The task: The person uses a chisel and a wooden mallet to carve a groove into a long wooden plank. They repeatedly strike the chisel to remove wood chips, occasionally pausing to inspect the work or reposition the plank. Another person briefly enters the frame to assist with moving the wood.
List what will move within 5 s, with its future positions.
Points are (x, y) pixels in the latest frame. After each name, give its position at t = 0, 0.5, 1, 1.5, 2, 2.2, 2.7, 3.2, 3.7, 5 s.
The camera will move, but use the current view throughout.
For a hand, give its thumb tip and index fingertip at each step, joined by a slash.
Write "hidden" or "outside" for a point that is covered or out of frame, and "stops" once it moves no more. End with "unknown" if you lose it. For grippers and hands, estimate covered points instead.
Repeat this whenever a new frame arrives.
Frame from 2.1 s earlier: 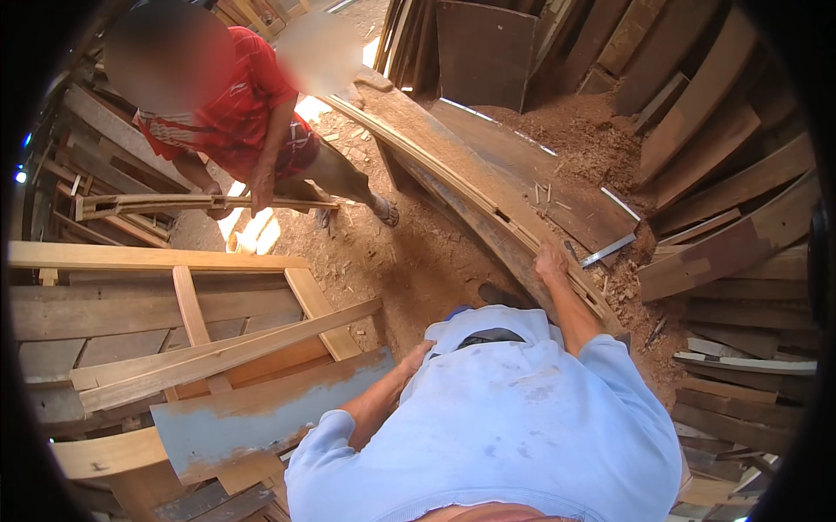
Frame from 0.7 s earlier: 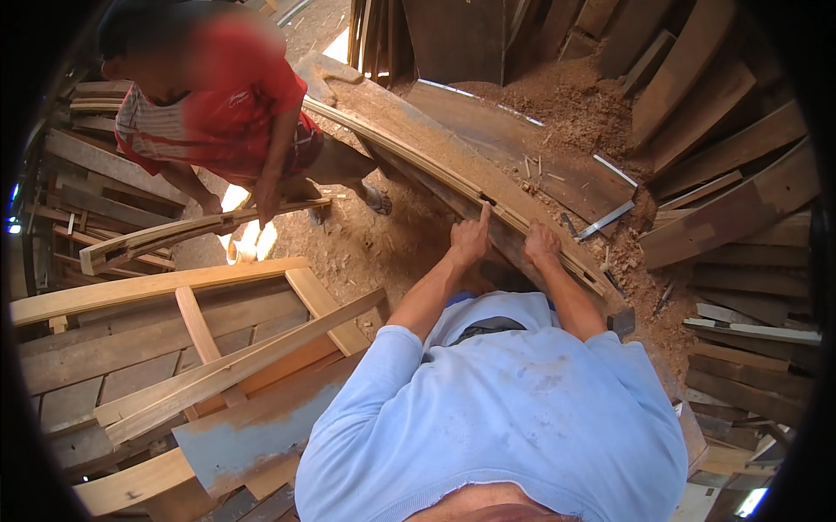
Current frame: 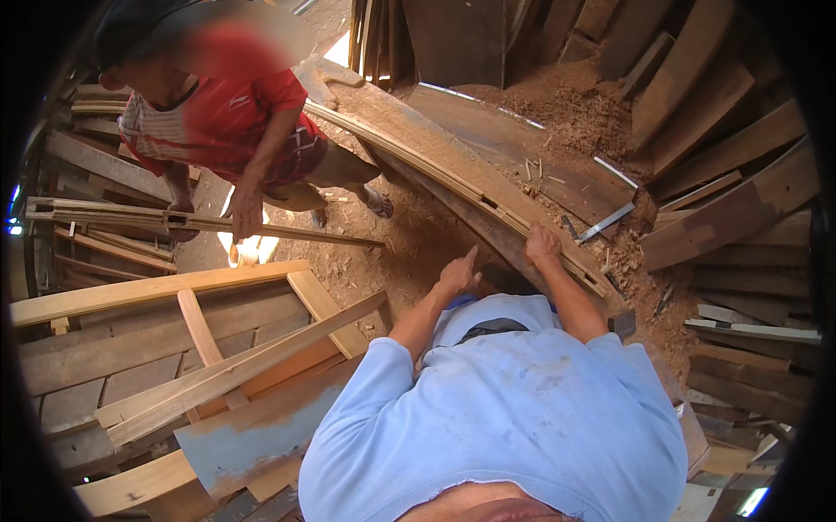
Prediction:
left hand: (471, 286)/(467, 259) (441, 312)/(436, 309) (431, 227)/(442, 234) (435, 220)/(449, 225) (455, 283)/(449, 278) (457, 277)/(452, 273) (475, 273)/(462, 237) (485, 257)/(481, 220) (444, 308)/(441, 307) (478, 277)/(475, 280)
right hand: (529, 243)/(531, 230) (526, 241)/(533, 224) (459, 224)/(476, 184) (494, 193)/(504, 152) (552, 259)/(561, 239) (555, 259)/(562, 240) (563, 261)/(564, 252) stops

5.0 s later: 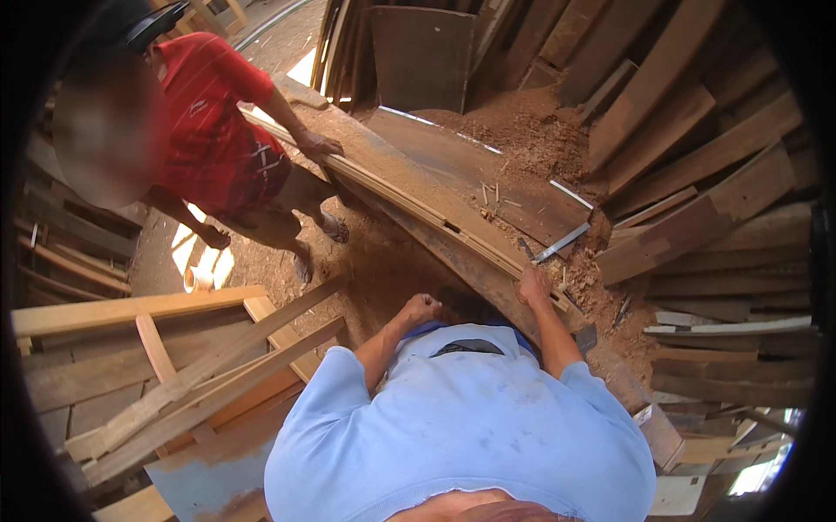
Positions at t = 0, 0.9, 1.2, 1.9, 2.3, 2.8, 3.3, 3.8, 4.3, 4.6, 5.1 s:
long grooved wooden plank with mortises: (441, 221) (446, 212) (443, 218) (431, 215) (434, 212) (468, 226) (506, 247) (501, 246) (502, 251) (530, 278) (544, 281)
hatchet with dark handle: (585, 341) (585, 341) (585, 341) (585, 341) (585, 341) (585, 341) (585, 341) (576, 352) (560, 356) (554, 376) (560, 368)
left hand: (441, 302)/(438, 305) (436, 234)/(439, 239) (433, 238)/(435, 244) (430, 235)/(416, 234) (425, 241)/(415, 243) (428, 229)/(433, 225) (468, 256)/(476, 248) (470, 253)/(476, 247) (479, 257)/(493, 255) (504, 284)/(514, 279) (533, 271)/(537, 258)
right hand: (520, 284)/(527, 273) (509, 285)/(513, 267) (509, 285)/(514, 270) (500, 284)/(503, 269) (506, 285)/(508, 268) (535, 298)/(537, 279) (578, 322)/(587, 303) (562, 372)/(572, 370) (547, 356)/(548, 364) (549, 368)/(547, 385) (553, 358)/(549, 382)

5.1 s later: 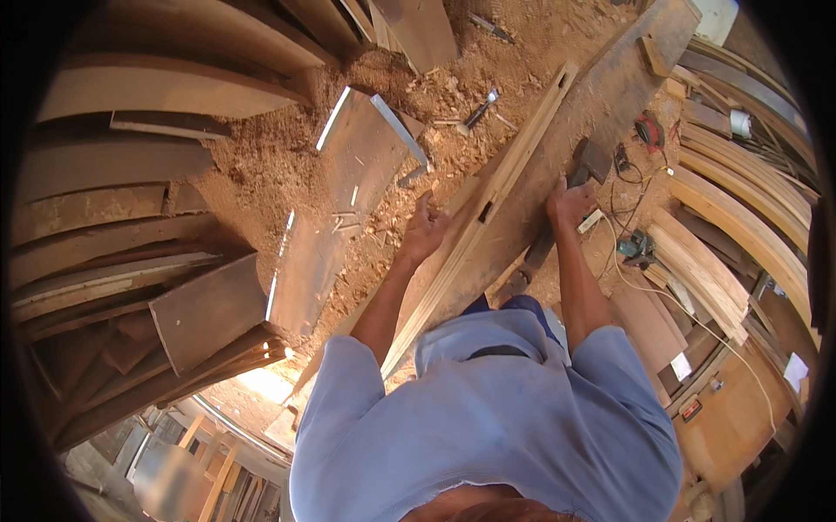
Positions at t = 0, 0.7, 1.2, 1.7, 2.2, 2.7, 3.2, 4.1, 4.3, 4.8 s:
long grooved wooden plank with mortises: (477, 228) (477, 228) (477, 228) (477, 228) (477, 228) (488, 202) (509, 175) (511, 162) (518, 168) (538, 177)
hatchet with dark handle: (579, 180) (590, 175) (589, 176) (608, 239) (600, 273) (635, 286) (651, 305) (644, 287) (632, 282) (621, 256)
chisel with round-ended handle: (477, 114) (473, 118) (453, 142) (584, 230) (593, 278) (625, 294) (635, 313) (624, 285) (618, 282) (615, 248)
left hand: (451, 216)/(430, 194) (471, 152)/(468, 141) (458, 154)/(454, 155) (583, 273)/(582, 268) (447, 256)/(424, 231) (471, 229)/(455, 204) (498, 195)/(484, 170) (506, 187)/(490, 161) (514, 192)/(499, 160) (617, 254)/(635, 240)
right hand: (562, 177)/(589, 185) (570, 174)/(596, 177) (585, 160)/(592, 172) (595, 236)/(588, 236) (590, 278)/(586, 272) (634, 296)/(625, 273) (639, 326)/(636, 293) (628, 294)/(620, 271) (626, 283)/(613, 268) (630, 247)/(606, 241)

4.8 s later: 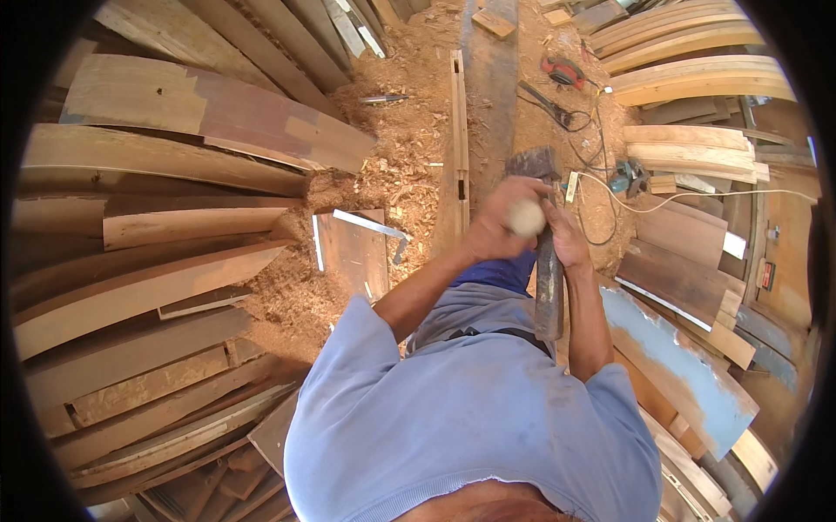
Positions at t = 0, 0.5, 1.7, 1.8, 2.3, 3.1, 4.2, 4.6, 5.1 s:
hatchet with dark handle: (549, 215) (559, 235) (559, 243) (558, 242) (559, 240) (641, 141) (526, 113) (502, 161) (559, 250)
chisel with round-ended handle: (522, 218) (436, 163) (439, 162) (438, 161) (439, 162) (443, 159) (457, 160) (439, 159) (441, 156)
left hand: (534, 219)/(537, 199) (444, 146)/(431, 141) (446, 137)/(433, 140) (447, 139)/(434, 141) (448, 141)/(436, 145) (457, 144)/(444, 143) (478, 151)/(469, 148) (459, 146)/(453, 138) (456, 136)/(443, 138)
right hand: (546, 205)/(533, 213) (516, 233)/(527, 236) (513, 243)/(527, 240) (514, 242)/(528, 239) (515, 241)/(526, 237) (550, 148)/(555, 150) (513, 164)/(525, 129) (503, 201)/(510, 174) (510, 250)/(517, 254)

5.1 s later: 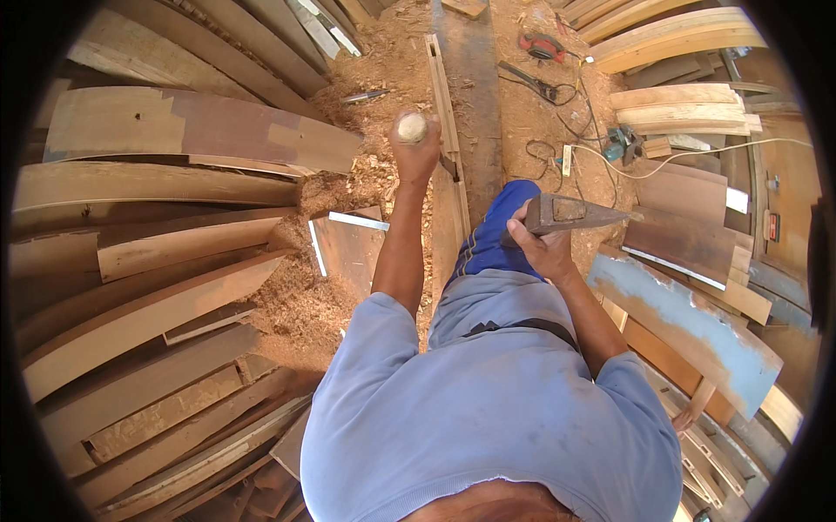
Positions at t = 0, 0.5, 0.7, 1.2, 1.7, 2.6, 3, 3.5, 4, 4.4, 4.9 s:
hatchet with dark handle: (562, 218) (541, 215) (539, 214) (458, 108) (485, 118) (496, 135) (557, 146) (578, 121) (585, 111) (590, 112) (444, 127)
chisel with round-ended handle: (425, 141) (422, 144) (420, 145) (422, 146) (444, 147) (446, 154) (428, 151) (419, 148) stops
left hand: (436, 119)/(424, 122) (426, 116)/(415, 120) (425, 118)/(413, 122) (435, 129)/(422, 127) (468, 137)/(455, 133) (462, 144)/(454, 138) (447, 132)/(437, 140) (430, 126)/(419, 129) (426, 125)/(417, 129) (428, 127)/(420, 131) (427, 135)/(415, 129)
right hand: (511, 226)/(518, 229) (496, 222)/(508, 229) (495, 221)/(508, 228) (477, 133)/(478, 114) (493, 138)/(504, 119) (508, 167)/(514, 147) (517, 184)/(519, 166) (516, 151)/(530, 157) (515, 145)/(526, 145) (516, 146)/(527, 140) (465, 141)/(470, 120)

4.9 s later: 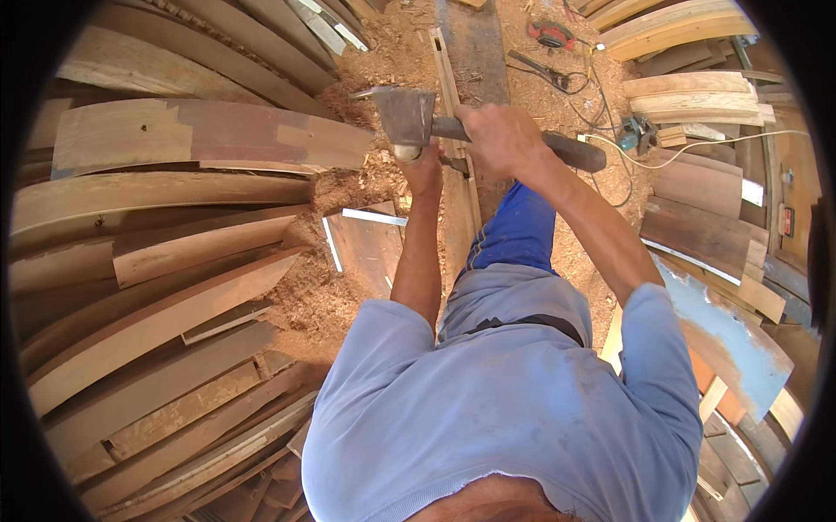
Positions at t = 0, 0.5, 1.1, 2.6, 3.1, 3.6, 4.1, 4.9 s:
hatchet with dark handle: (447, 127) (482, 120) (497, 121) (607, 118) (569, 64) (539, 88) (550, 185) (554, 206)
chisel with round-ended handle: (423, 154) (446, 151) (462, 145) (446, 141) (446, 144) (455, 156) (433, 141) (431, 147)
left hand: (432, 134)/(420, 129) (466, 138)/(456, 142) (482, 129)/(474, 132) (465, 130)/(456, 134) (467, 130)/(456, 136) (478, 149)/(467, 150) (447, 121)/(438, 132) (448, 128)/(437, 138)
right hand: (468, 141)/(473, 119) (503, 146)/(499, 117) (515, 150)/(521, 126) (518, 130)/(526, 122) (509, 107)/(519, 89) (513, 134)/(521, 103) (506, 207)/(515, 200) (510, 219)/(521, 220)

